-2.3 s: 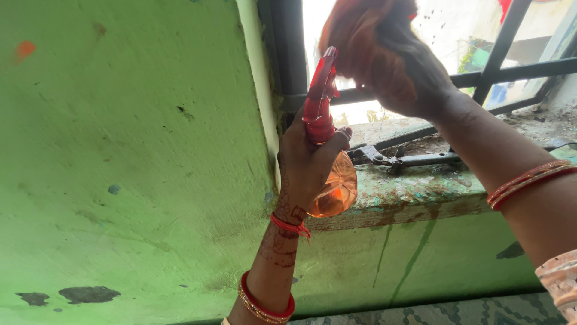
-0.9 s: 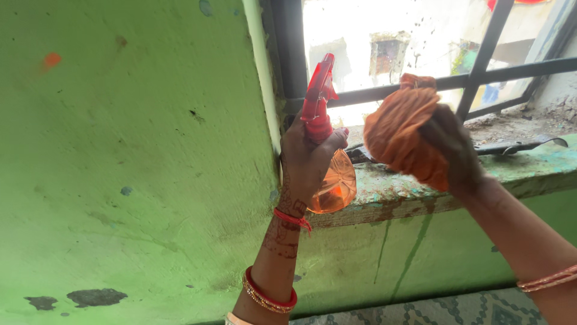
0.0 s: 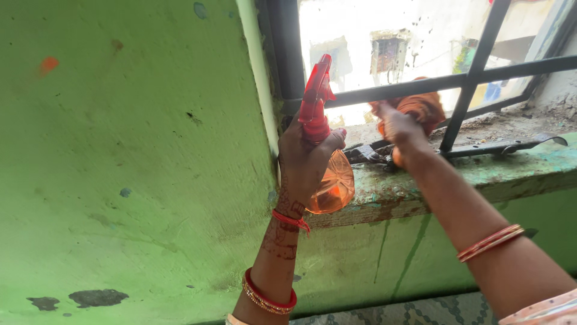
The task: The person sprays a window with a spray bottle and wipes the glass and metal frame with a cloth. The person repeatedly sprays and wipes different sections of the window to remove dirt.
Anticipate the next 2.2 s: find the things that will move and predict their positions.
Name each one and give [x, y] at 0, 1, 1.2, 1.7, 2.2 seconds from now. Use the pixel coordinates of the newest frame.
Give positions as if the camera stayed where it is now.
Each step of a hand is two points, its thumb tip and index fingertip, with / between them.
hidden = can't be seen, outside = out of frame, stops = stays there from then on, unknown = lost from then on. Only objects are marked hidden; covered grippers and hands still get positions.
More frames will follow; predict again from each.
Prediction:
orange cloth: [415, 108] [383, 79] [389, 74] [436, 89] [395, 128]
left hand: [340, 134]/[325, 103] [343, 133]/[319, 83] [341, 133]/[318, 82] [343, 135]/[322, 91] [339, 133]/[317, 86]
right hand: [381, 104]/[378, 106] [348, 116]/[350, 103] [357, 104]/[356, 104] [406, 82]/[421, 82] [381, 147]/[380, 130]

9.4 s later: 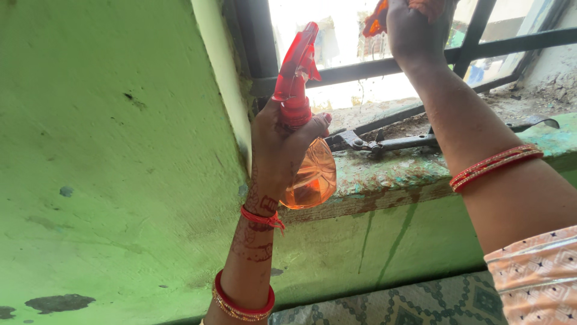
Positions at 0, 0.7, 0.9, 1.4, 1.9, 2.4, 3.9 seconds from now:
orange spray bottle with red trigger: [302, 128] [301, 129] [305, 130] [290, 137] [293, 133] [298, 132] [300, 127]
orange cloth: [410, 11] [412, 17] [413, 18] [312, 28] [427, 29] [345, 123] [460, 4]
left hand: [326, 118]/[301, 63] [325, 118]/[300, 67] [328, 117]/[305, 65] [308, 127]/[285, 74] [313, 121]/[284, 70] [316, 118]/[280, 86] [321, 118]/[292, 80]

